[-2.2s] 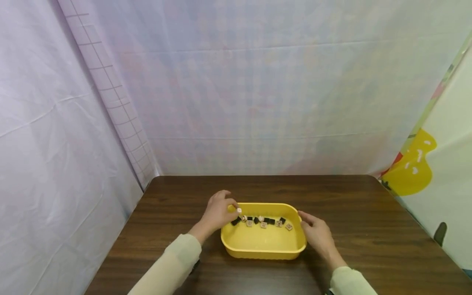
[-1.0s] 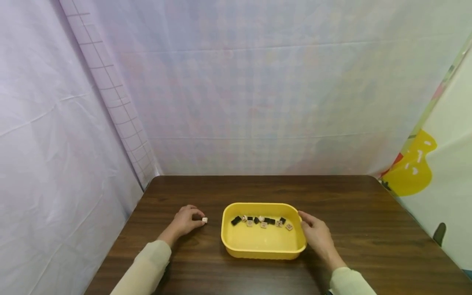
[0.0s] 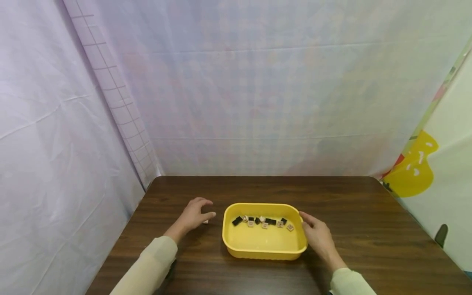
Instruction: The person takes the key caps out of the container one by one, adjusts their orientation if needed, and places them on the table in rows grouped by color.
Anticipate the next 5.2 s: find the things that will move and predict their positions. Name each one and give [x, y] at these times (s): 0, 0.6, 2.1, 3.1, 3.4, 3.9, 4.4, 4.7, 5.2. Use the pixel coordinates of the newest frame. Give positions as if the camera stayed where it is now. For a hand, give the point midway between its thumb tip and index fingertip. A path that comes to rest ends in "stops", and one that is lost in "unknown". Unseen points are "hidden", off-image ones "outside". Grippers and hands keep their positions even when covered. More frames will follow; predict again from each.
white keycap: [251, 225] [251, 225] [253, 225] [252, 216] [235, 202] [200, 205] [198, 218] stops
left hand: [221, 206] [253, 205] [260, 225] [260, 215] [245, 201] [210, 203] [207, 217] stops

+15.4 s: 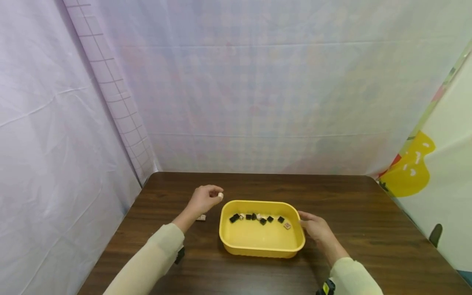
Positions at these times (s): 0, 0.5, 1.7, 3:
white keycap: [221, 194] [187, 206] [187, 216] [188, 217]
left hand: [230, 193] [197, 205] [195, 217] [265, 206]

